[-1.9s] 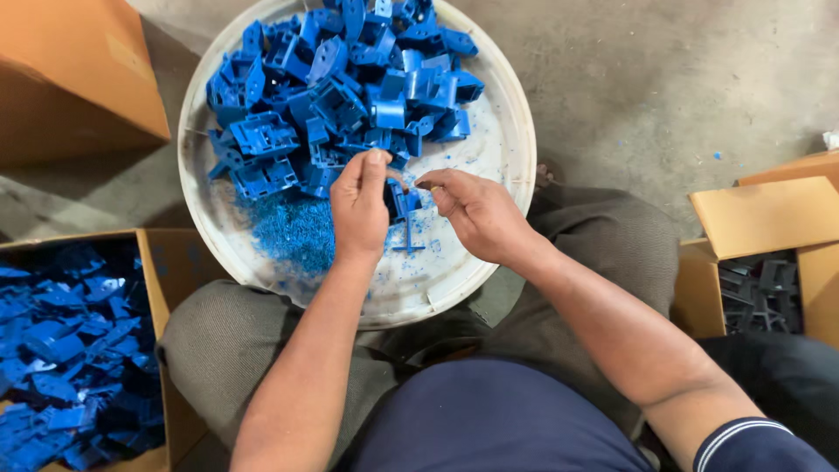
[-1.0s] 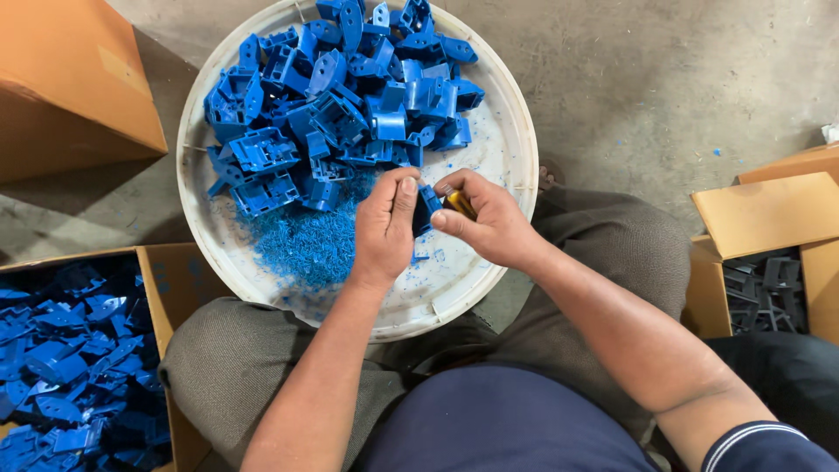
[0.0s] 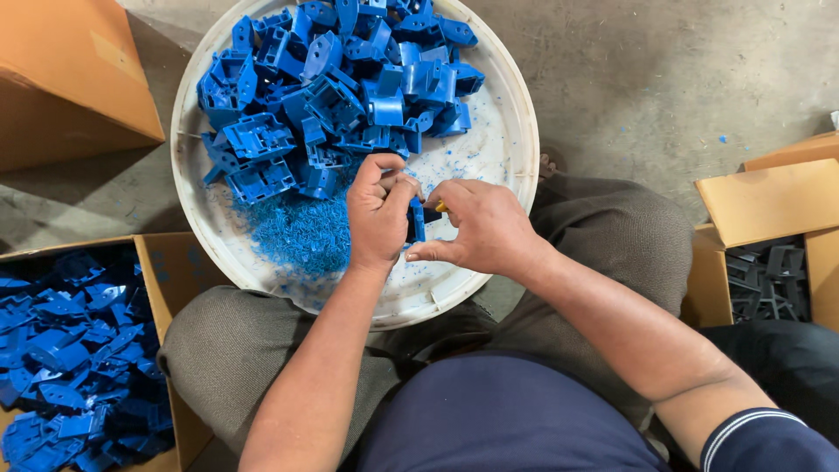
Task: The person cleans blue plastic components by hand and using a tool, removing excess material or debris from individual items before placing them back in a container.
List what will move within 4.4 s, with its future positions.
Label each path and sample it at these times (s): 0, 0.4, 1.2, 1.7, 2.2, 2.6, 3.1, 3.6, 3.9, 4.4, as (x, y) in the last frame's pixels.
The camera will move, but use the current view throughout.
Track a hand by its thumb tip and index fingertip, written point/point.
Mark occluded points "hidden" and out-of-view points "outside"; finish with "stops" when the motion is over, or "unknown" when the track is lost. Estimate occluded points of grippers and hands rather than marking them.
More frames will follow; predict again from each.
blue plastic housing: (416, 219) (425, 219) (410, 210) (411, 213) (412, 211) (412, 212) (414, 201) stops
yellow-handled trimming knife: (442, 207) (444, 209) (431, 218) (435, 212) (437, 216) (436, 225) (452, 204) (446, 189) (441, 191) (438, 198)
left hand: (411, 179)/(406, 168) (423, 177)/(418, 173) (409, 169)/(402, 163) (410, 175)/(404, 167) (407, 174)/(402, 167) (405, 175)/(400, 169) (394, 162)/(407, 169) (383, 162)/(398, 179) (388, 163)/(402, 175) (392, 164)/(410, 179)
right hand: (412, 261)/(434, 206) (418, 259)/(446, 211) (403, 249)/(440, 223) (403, 250)/(437, 216) (402, 246)/(438, 220) (402, 248)/(443, 229) (423, 218)/(444, 211) (411, 239)/(440, 189) (408, 247)/(442, 193) (405, 247)/(443, 202)

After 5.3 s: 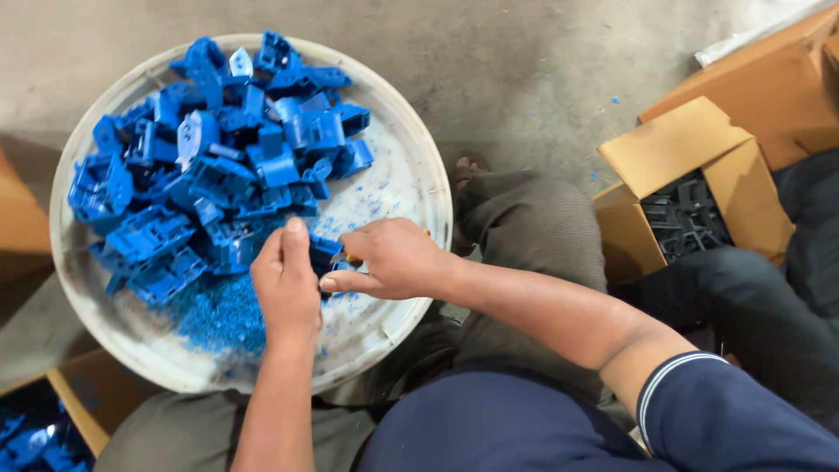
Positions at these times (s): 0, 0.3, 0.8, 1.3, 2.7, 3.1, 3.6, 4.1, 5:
yellow-handled trimming knife: (351, 258) (361, 252) (359, 241) (360, 249) (344, 259) (346, 256) (345, 235) (365, 229) (355, 242)
left hand: (293, 227)/(308, 255) (288, 223)/(311, 236) (319, 243)/(314, 243) (319, 237)/(314, 240) (306, 216)/(307, 242) (311, 217)/(309, 244) (300, 217)/(305, 229) (315, 216)/(314, 227) (318, 218)/(318, 230)
right hand: (327, 290)/(360, 265) (335, 275)/(369, 258) (328, 266)/(367, 247) (330, 266)/(367, 254) (337, 264)/(340, 255) (340, 267)/(337, 252) (346, 235)/(339, 227) (343, 278)/(355, 226) (341, 310)/(357, 243)

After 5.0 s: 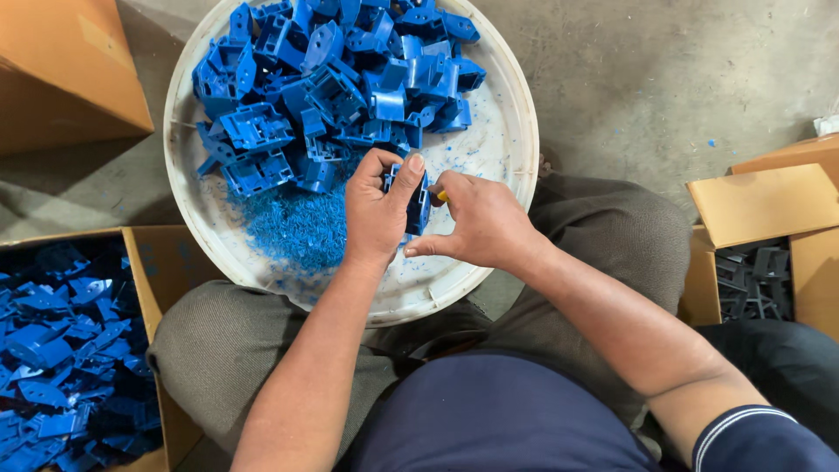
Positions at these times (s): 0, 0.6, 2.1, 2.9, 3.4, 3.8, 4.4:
blue plastic housing: (413, 201) (416, 198) (414, 194) (415, 194) (412, 191) (417, 186) (411, 182)
yellow-handled trimming knife: (442, 197) (442, 193) (440, 218) (442, 209) (445, 216) (451, 201) (449, 204)
left hand: (417, 162)/(411, 174) (418, 162)/(411, 176) (415, 156)/(407, 174) (412, 151)/(404, 176) (390, 149)/(392, 170) (380, 157)/(392, 169) (372, 159)/(389, 172)
right hand: (411, 257)/(441, 198) (409, 247)/(442, 191) (410, 241)/(447, 218) (409, 239)/(447, 212) (412, 233)/(453, 220) (420, 215)/(450, 212) (418, 206)/(450, 218)

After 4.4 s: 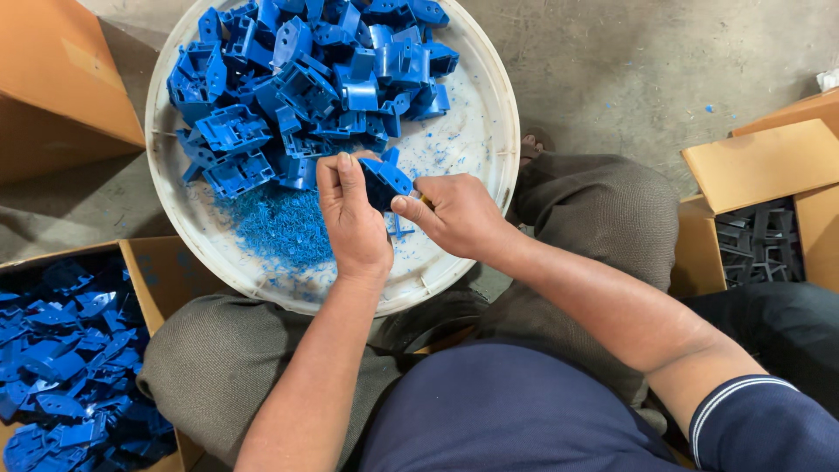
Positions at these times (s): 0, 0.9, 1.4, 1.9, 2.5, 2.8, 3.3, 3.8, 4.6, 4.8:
blue plastic housing: (384, 181) (394, 201) (383, 197) (387, 208) (386, 192) (384, 197) (387, 208) (387, 197) (392, 178) (387, 160)
yellow-handled trimming knife: (425, 199) hidden hidden (418, 203) (425, 199) (428, 197) (433, 194) (438, 204) (446, 220) (430, 224)
left hand: (341, 161)/(360, 173) (379, 158)/(381, 177) (369, 153)/(372, 174) (387, 161)/(384, 177) (374, 157)/(368, 172) (370, 157)/(368, 173) (388, 166)/(384, 178) (372, 155)/(370, 171) (365, 136)/(374, 154) (362, 126)/(371, 142)
right hand: (393, 205)/(429, 213) (405, 176)/(422, 176) (408, 217)/(421, 213) (404, 207)/(427, 190) (411, 208)/(426, 214) (420, 197)/(432, 195) (407, 201)/(427, 187) (415, 213)/(421, 207) (424, 260)/(410, 175) (417, 261)/(392, 199)

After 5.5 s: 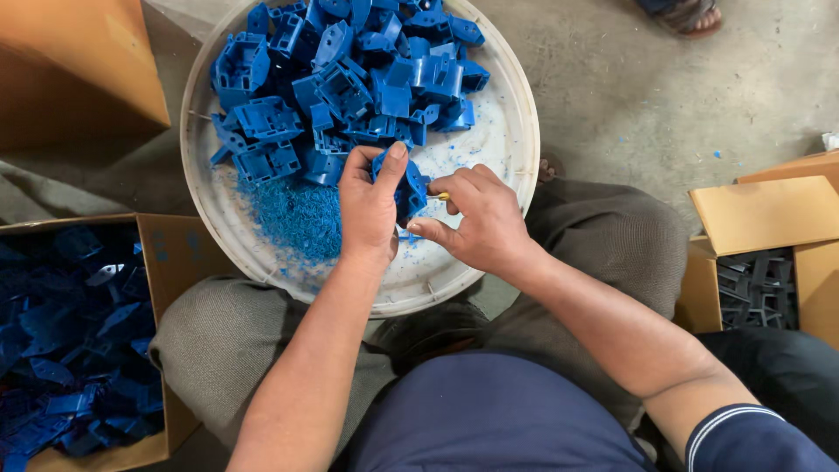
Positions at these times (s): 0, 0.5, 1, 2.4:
yellow-handled trimming knife: (443, 197) (442, 197) (441, 222) (454, 197)
left hand: (397, 149)/(390, 161) (405, 154)/(396, 167) (408, 156)/(396, 165) (390, 170)/(394, 178)
right hand: (412, 233)/(432, 191) (414, 228)/(435, 192) (412, 236)/(453, 234) (434, 201)/(434, 197)

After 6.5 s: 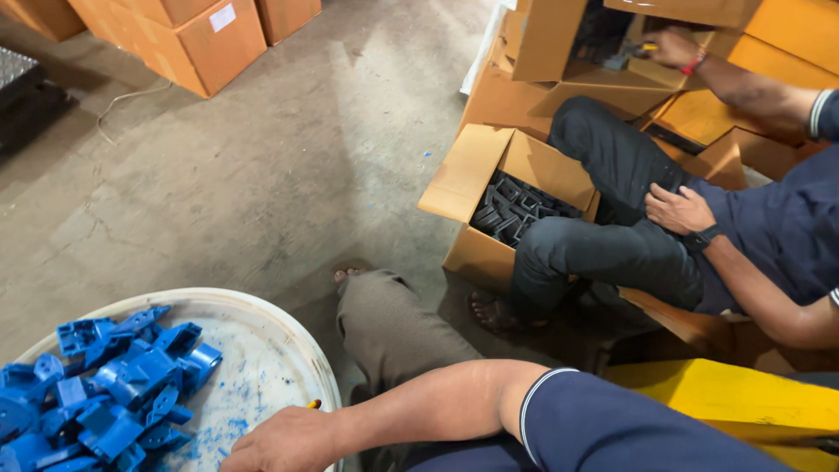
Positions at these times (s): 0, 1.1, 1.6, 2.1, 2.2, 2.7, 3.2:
yellow-handled trimming knife: (312, 406) (217, 462) (222, 461) outside outside (230, 446) (213, 460)
left hand: (211, 441)/(208, 443) outside (178, 470)/outside (176, 470)/outside (177, 470)/outside outside outside
right hand: outside outside/(217, 461) outside/(224, 459) outside outside outside/(235, 458) outside/(217, 462)

